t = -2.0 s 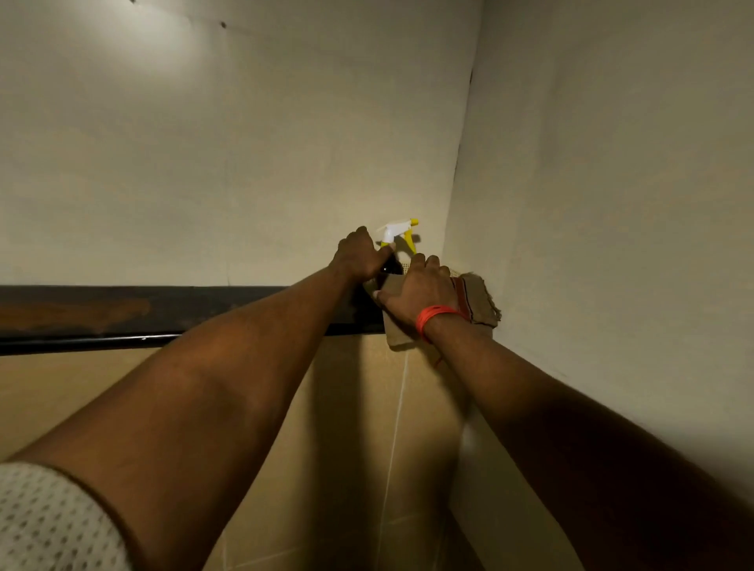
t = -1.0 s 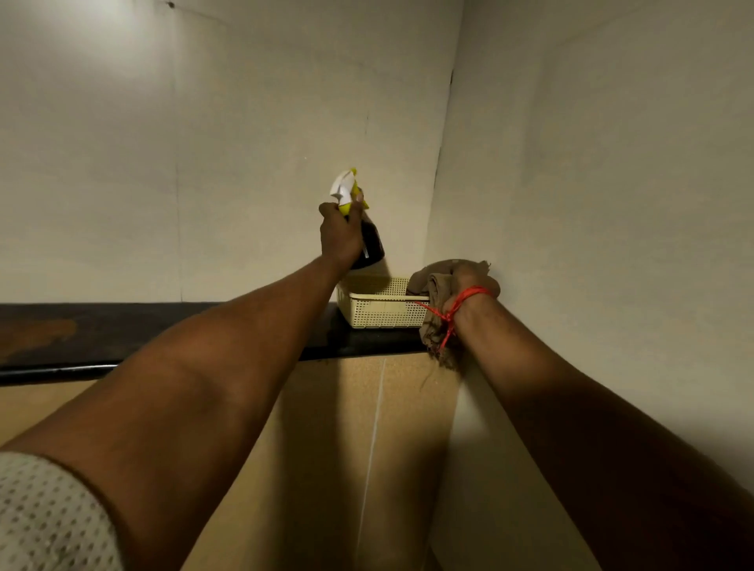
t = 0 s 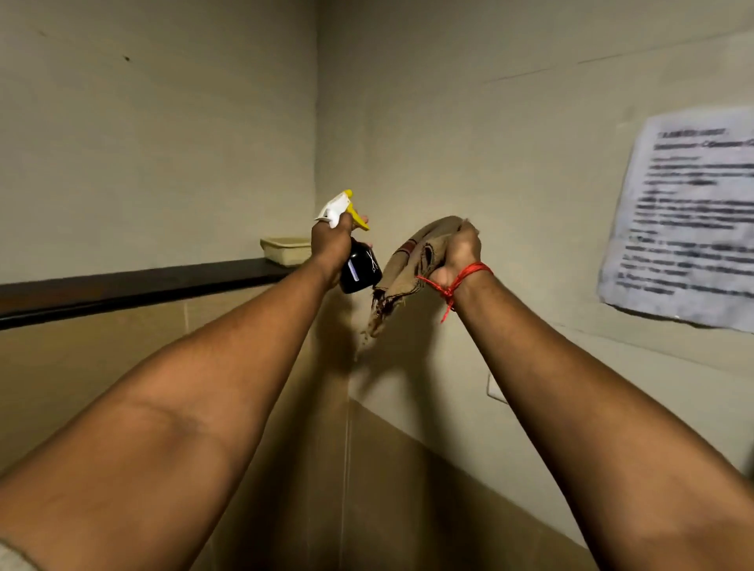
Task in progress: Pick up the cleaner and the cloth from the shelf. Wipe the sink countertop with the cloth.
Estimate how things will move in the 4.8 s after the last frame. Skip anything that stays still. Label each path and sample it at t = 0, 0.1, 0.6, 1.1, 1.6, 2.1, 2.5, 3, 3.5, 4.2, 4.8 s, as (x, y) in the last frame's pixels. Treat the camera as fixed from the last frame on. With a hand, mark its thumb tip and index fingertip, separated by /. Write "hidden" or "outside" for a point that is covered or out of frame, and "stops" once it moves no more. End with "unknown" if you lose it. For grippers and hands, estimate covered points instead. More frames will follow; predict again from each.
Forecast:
black spray bottle with white and yellow trigger: (357, 259) (372, 278) (622, 508) outside outside outside outside outside outside outside outside
brown cloth with red stripes: (418, 257) (436, 273) outside outside outside outside outside outside outside outside outside
left hand: (349, 222)/(360, 218) (371, 239)/(381, 237) (647, 437)/(649, 430) outside outside outside outside outside outside outside outside
right hand: (467, 221)/(439, 227) (509, 247)/(467, 252) outside outside outside outside outside outside outside outside outside

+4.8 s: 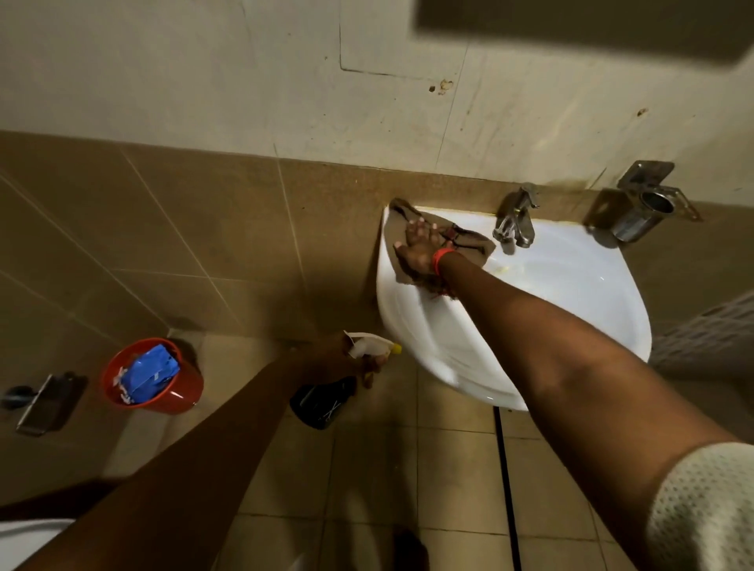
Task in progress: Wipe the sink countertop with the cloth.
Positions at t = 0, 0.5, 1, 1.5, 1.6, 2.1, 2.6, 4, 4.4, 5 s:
black spray bottle with white and yellow trigger: (326, 397) (318, 403) (382, 428) (508, 360) (516, 348) (523, 312) (521, 311) (413, 292) (520, 323) (533, 306)
brown cloth with red stripes: (442, 240) (419, 308) (509, 374) (547, 381) (567, 381) (596, 387) (624, 310) (513, 373) (593, 367) (611, 270)
left hand: (380, 358)/(387, 356) (362, 344)/(364, 341) (431, 352)/(432, 355) (592, 337)/(587, 354) (597, 328)/(596, 345) (589, 286)/(580, 297) (577, 282)/(574, 283) (482, 241)/(465, 248) (578, 283)/(571, 287) (543, 261)/(553, 260)
right hand: (394, 245)/(412, 222) (390, 327)/(399, 293) (488, 420)/(486, 387) (477, 376)/(483, 372) (496, 375)/(515, 359) (572, 369)/(616, 397) (587, 305)/(650, 295) (445, 357)/(453, 365) (588, 371)/(649, 366) (593, 278)/(627, 255)

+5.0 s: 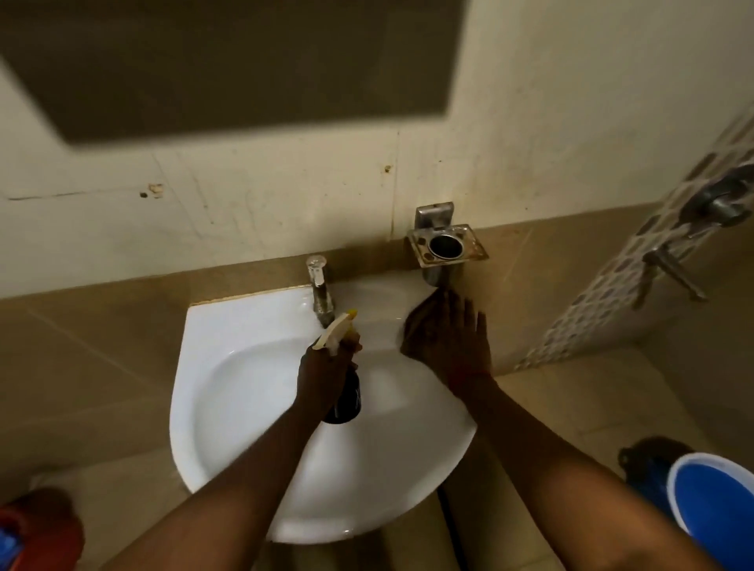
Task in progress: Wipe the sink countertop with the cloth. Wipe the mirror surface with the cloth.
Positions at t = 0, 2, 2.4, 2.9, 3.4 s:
black spray bottle with white and yellow trigger: (346, 393) outside hidden hidden hidden
brown cloth with red stripes: (434, 318) outside hidden hidden hidden
right hand: (415, 333)/(447, 296) (10, 324)/outside unknown

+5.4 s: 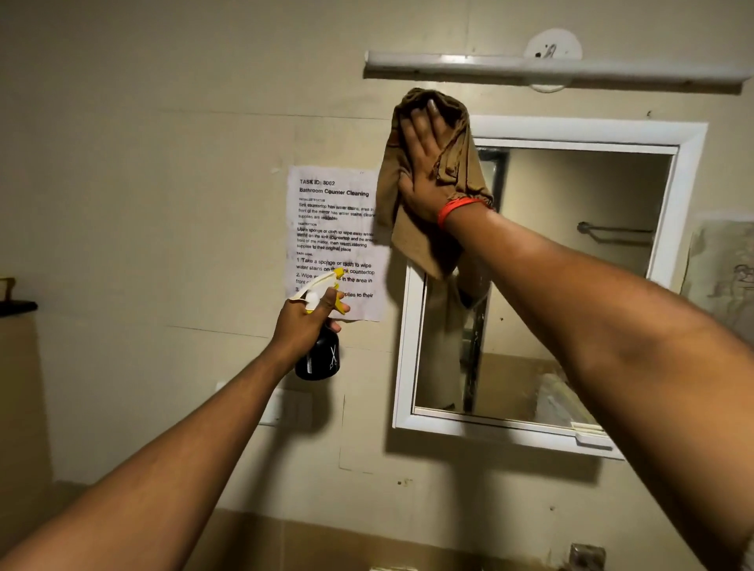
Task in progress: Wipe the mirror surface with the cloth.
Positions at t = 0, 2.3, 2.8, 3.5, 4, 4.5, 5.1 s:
black spray bottle with white and yellow trigger: (320, 351) (338, 463) (365, 466) (402, 470) (507, 475) (515, 478) (563, 446)
brown cloth with red stripes: (430, 182) hidden hidden (569, 454) (629, 454) (596, 440) (636, 405)
left hand: (332, 286)/(341, 285) (374, 397)/(387, 401) unknown

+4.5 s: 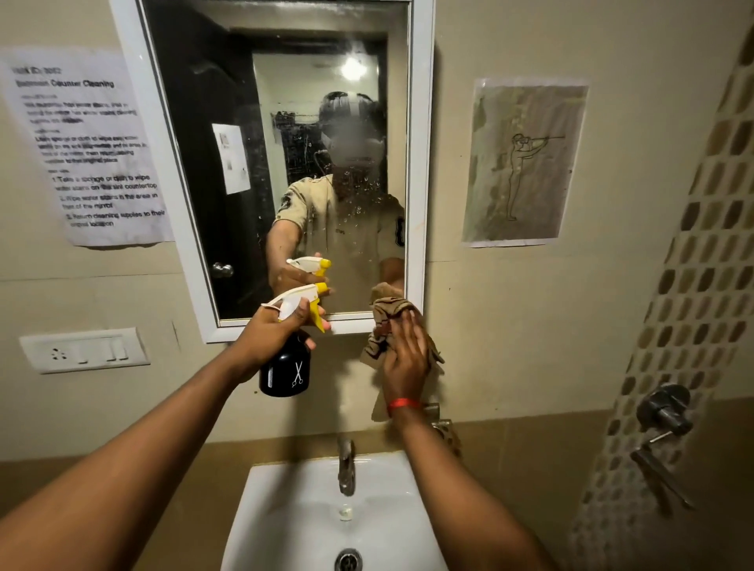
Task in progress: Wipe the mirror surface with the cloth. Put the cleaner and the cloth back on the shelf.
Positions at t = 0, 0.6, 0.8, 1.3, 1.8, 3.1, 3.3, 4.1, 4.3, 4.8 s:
black spray bottle with white and yellow trigger: (287, 364) (321, 327) (342, 313) (322, 266) (332, 205) (241, 170) (196, 140) outside outside outside
brown cloth with red stripes: (396, 318) (425, 281) (419, 273) (406, 199) (411, 49) (416, 35) (420, 6) (32, 77) outside outside
left hand: (306, 300)/(320, 309) (340, 256)/(352, 269) (361, 238)/(370, 256) (319, 182)/(343, 205) (334, 120)/(358, 151) (240, 68)/(273, 99) (182, 22)/(217, 51) outside outside outside
right hand: (399, 348)/(397, 324) (421, 303)/(433, 272) (417, 295)/(429, 260) (401, 221)/(415, 178) (408, 49)/outside (416, 32)/outside outside outside outside outside

